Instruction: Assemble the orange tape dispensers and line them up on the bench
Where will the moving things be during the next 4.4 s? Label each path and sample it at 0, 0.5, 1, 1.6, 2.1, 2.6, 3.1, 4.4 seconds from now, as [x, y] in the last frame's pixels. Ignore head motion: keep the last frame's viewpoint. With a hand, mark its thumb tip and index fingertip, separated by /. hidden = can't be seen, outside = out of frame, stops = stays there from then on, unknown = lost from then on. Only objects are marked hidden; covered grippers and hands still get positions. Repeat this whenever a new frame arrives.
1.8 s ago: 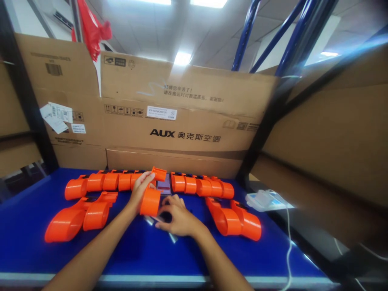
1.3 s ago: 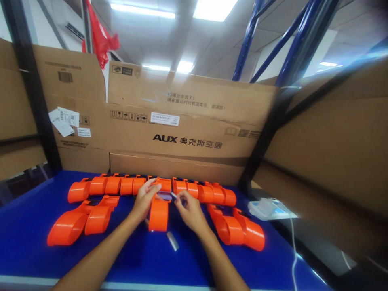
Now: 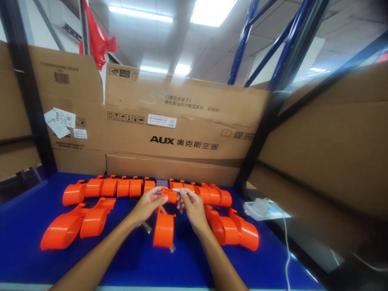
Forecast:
orange tape dispenser: [164, 223] [164, 218] [165, 219] [156, 210] [150, 203] [160, 218] [160, 225] [159, 226]
silver metal blade: [179, 191] [176, 186] [168, 187] [160, 180] [155, 175] [163, 185] [164, 189] [166, 189]
right hand: [181, 190]/[177, 193] [188, 189]/[183, 188] [176, 195]/[172, 192] [157, 216]/[147, 202] [163, 211]/[161, 209] [177, 194]/[175, 187] [173, 198]/[171, 188] [182, 196]/[184, 194]

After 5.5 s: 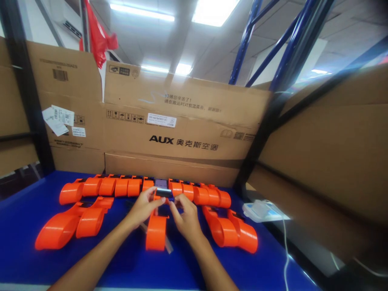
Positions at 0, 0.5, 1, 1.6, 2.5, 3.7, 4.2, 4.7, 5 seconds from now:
orange tape dispenser: [156, 226] [157, 225] [166, 233] [151, 213] hidden [168, 214] [169, 212] [165, 203] [157, 193]
small blue plastic clip: [172, 200] [172, 196] [171, 200] [155, 181] hidden [160, 191] [160, 191] [157, 194] hidden
blue plastic side plate: hidden hidden hidden hidden hidden [171, 193] [171, 194] [173, 198] [169, 201]
left hand: [166, 198]/[164, 192] [166, 197]/[164, 186] [173, 208]/[173, 194] [155, 184]/[160, 187] unknown
right hand: [172, 201]/[175, 208] [175, 200]/[176, 200] [176, 194]/[175, 190] [175, 193]/[167, 193] [142, 224]/[136, 223] [174, 197]/[173, 186] [172, 199]/[172, 187] [169, 204]/[173, 186] [166, 208]/[172, 188]

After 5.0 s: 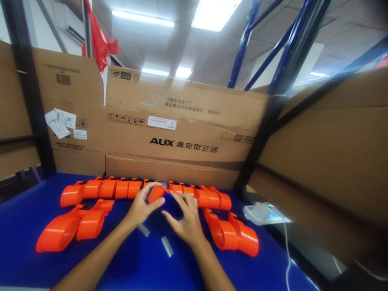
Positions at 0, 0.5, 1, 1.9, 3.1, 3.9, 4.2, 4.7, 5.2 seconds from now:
orange tape dispenser: [158, 195] [156, 196] [156, 195] [150, 205] [105, 226] [105, 226] [105, 226] [105, 226] [82, 225]
orange tape dispenser: [92, 222] [92, 222] [92, 222] [92, 222] [82, 221] [89, 190] [148, 205] [167, 220] [165, 229]
blue plastic side plate: [170, 203] [169, 203] [169, 203] [166, 188] hidden hidden hidden hidden hidden
left hand: [163, 198]/[161, 183] [162, 197]/[159, 187] [163, 198]/[159, 185] [151, 207]/[151, 186] [105, 215]/[107, 205] [108, 211]/[104, 188] [157, 234]/[159, 218] [151, 190]/[159, 186] [113, 197]/[119, 191]
right hand: [167, 210]/[172, 190] [166, 211]/[170, 190] [166, 211]/[172, 189] [184, 197]/[172, 196] [181, 199]/[167, 201] [177, 201]/[165, 204] [170, 200]/[165, 191] [182, 192]/[178, 203] [177, 193]/[175, 204]

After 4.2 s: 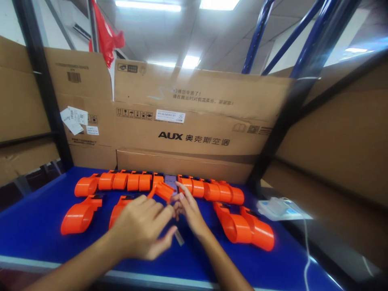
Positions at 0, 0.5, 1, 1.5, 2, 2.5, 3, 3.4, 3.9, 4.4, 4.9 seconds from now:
orange tape dispenser: [120, 212] [120, 212] [99, 214] stops
orange tape dispenser: [159, 197] [178, 213] [176, 221] [173, 218] [161, 208] [167, 216] [168, 220] [170, 222] [168, 215] [171, 219] [150, 194]
silver metal blade: [179, 237] [179, 237] [179, 237] [179, 237] [186, 211] [193, 189] [194, 191] [194, 191] [187, 184] [176, 185] [153, 167]
left hand: [169, 225]/[170, 211] [161, 184]/[169, 180] [125, 190]/[130, 184] [182, 189]/[183, 187] [165, 181]/[164, 178] [171, 187]/[169, 183] [174, 192]/[174, 186] [175, 193]/[175, 188] [171, 187]/[169, 182] [175, 192]/[176, 190] [155, 171]/[155, 173]
right hand: [180, 193]/[175, 185] [192, 186]/[188, 197] [187, 187]/[185, 198] [192, 187]/[185, 200] [176, 232]/[180, 231] [192, 189]/[191, 192] [189, 189]/[188, 192] [189, 188]/[187, 187] [195, 188]/[191, 186] [184, 195]/[180, 192] [170, 208]/[161, 198]

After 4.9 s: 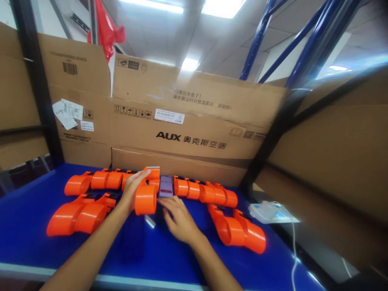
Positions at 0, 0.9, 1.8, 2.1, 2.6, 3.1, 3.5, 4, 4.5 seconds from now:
orange tape dispenser: [147, 195] [149, 198] [162, 215] [165, 220] [163, 223] [161, 223] [160, 223] [162, 222] [164, 224]
silver metal blade: [153, 167] [157, 170] [168, 182] [171, 186] stops
black plastic blade cover: hidden hidden [180, 189] [174, 191] [172, 193] stops
small blue plastic clip: hidden hidden hidden hidden hidden hidden [187, 219] [188, 199] [184, 192]
left hand: [152, 171]/[152, 174] [155, 174]/[155, 175] [167, 189]/[165, 182] [172, 197]/[171, 187] [172, 199]/[172, 191] [170, 196]/[169, 189] stops

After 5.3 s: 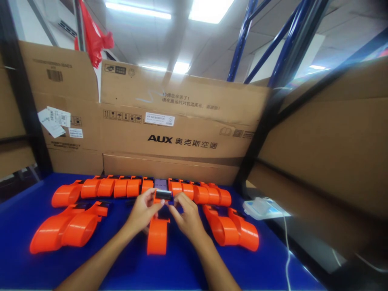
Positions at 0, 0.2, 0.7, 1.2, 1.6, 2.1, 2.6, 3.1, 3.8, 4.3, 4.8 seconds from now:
orange tape dispenser: [158, 230] [158, 230] [158, 230] [160, 231] [163, 238] [160, 238] [136, 196] [140, 200] [139, 203] [148, 224] [150, 231]
small blue plastic clip: [171, 202] [170, 202] [169, 200] [171, 195] [169, 201] [162, 199] [130, 171] [136, 172] [135, 173] [154, 187] [160, 194]
blue plastic side plate: hidden hidden hidden hidden hidden hidden hidden hidden [158, 210] [170, 190] [172, 196]
left hand: [164, 199]/[162, 192] [164, 199]/[162, 192] [165, 200]/[163, 192] [166, 199]/[164, 186] [170, 209]/[170, 194] [166, 203]/[168, 194] [131, 172]/[143, 176] [135, 173]/[144, 178] [135, 174]/[143, 178] [152, 186]/[162, 187] [158, 191]/[166, 188]
right hand: [171, 203]/[176, 209] [170, 204]/[173, 208] [170, 203]/[174, 208] [180, 194]/[177, 189] [173, 198]/[173, 192] [169, 196]/[172, 195] [149, 236]/[138, 230] [140, 240]/[133, 243] [156, 216]/[151, 216] [175, 197]/[178, 185] [178, 194]/[174, 188]

